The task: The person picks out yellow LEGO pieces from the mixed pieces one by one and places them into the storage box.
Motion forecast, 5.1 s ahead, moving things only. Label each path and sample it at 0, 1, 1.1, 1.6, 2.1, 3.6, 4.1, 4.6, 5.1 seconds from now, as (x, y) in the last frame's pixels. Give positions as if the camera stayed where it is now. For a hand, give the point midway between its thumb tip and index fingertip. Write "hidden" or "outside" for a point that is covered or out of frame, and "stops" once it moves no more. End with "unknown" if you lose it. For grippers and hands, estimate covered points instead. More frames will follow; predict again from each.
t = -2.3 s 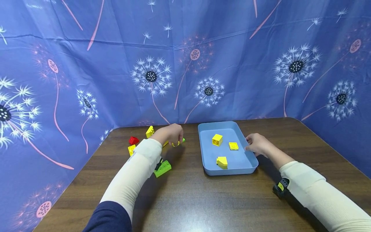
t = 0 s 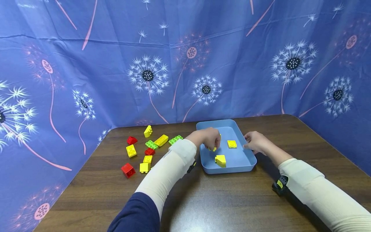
left hand: (218, 149) (214, 144) (213, 144) (199, 143) (184, 140) (172, 138) (170, 142) (169, 141) (172, 139)

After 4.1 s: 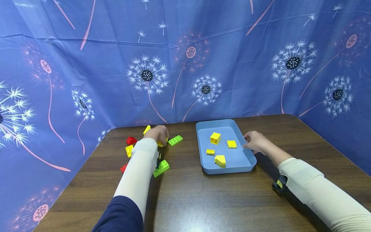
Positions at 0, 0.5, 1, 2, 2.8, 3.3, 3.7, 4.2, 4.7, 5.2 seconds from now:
long flat yellow LEGO plate: (162, 142) (161, 142) (164, 139) (185, 134) (204, 131) (218, 132) (223, 135) (223, 142) stops
left hand: (169, 142) (168, 142) (171, 139) (191, 136) (211, 133) (227, 134) (233, 135) (231, 136) (226, 135) (216, 136)

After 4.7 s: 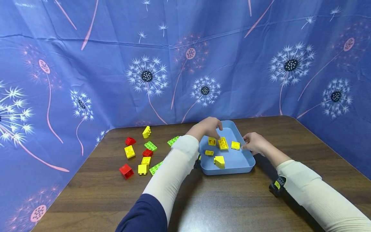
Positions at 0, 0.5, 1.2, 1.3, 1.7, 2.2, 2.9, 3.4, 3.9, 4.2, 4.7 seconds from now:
square yellow LEGO brick: (143, 169) (143, 169) (143, 169) (143, 169) (143, 169) (143, 169) (143, 169) (141, 170) (141, 169) (142, 167) (153, 157)
left hand: (225, 136) (215, 137) (199, 142) (197, 143) (188, 147) (175, 150) (156, 164) (150, 170) (148, 170) (149, 168) (155, 162)

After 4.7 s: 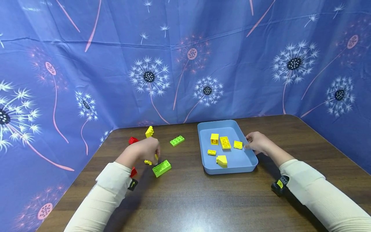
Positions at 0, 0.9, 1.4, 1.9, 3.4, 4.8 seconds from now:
square yellow LEGO brick: (155, 157) (180, 145) (193, 143) (204, 144) (211, 146) (210, 146)
left hand: (157, 162) (185, 148) (198, 146) (210, 147) (216, 141) (196, 142)

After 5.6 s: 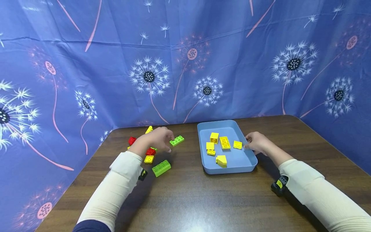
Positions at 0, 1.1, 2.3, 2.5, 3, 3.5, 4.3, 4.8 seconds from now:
flat square yellow LEGO plate: (149, 159) (151, 156) (167, 147) (174, 145) (186, 142) (195, 139) (213, 135) (226, 136)
left hand: (174, 148) (154, 164) (169, 150) (177, 148) (189, 145) (199, 142) (217, 139) (230, 139)

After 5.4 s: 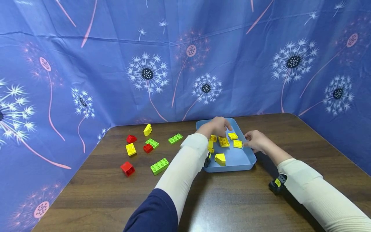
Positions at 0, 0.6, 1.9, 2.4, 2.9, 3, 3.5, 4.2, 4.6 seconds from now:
left hand: (232, 134) (233, 135) (201, 149) (188, 150) (174, 145) (170, 145) (156, 142) (142, 145) (138, 147)

